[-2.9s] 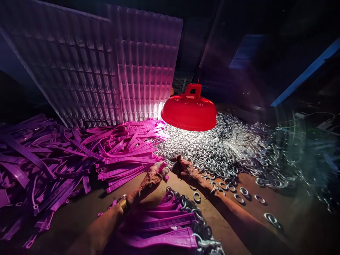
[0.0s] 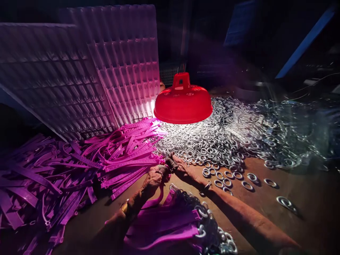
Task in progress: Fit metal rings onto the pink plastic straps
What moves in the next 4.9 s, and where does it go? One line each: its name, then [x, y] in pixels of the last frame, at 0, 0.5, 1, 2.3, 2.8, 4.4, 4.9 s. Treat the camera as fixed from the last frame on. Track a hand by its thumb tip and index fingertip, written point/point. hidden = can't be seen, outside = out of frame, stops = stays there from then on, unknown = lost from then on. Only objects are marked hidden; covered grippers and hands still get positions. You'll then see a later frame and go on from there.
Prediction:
pink plastic strap: [161, 186] [173, 223] [177, 238] hidden hidden hidden hidden
silver metal ring: [168, 162] [175, 183] [184, 213] hidden hidden hidden hidden
left hand: [171, 169]/[167, 174] [188, 213]/[178, 221] [193, 226]/[182, 237] [167, 200]/[167, 209] [165, 198]/[165, 198] [144, 156]/[145, 150] unknown

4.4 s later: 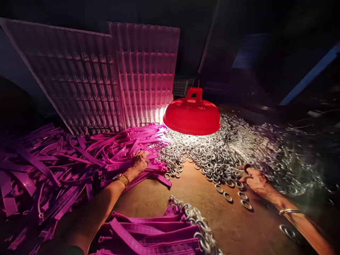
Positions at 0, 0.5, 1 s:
right hand: [239, 175]/[242, 176] [197, 170]/[194, 170] [187, 152]/[182, 148]

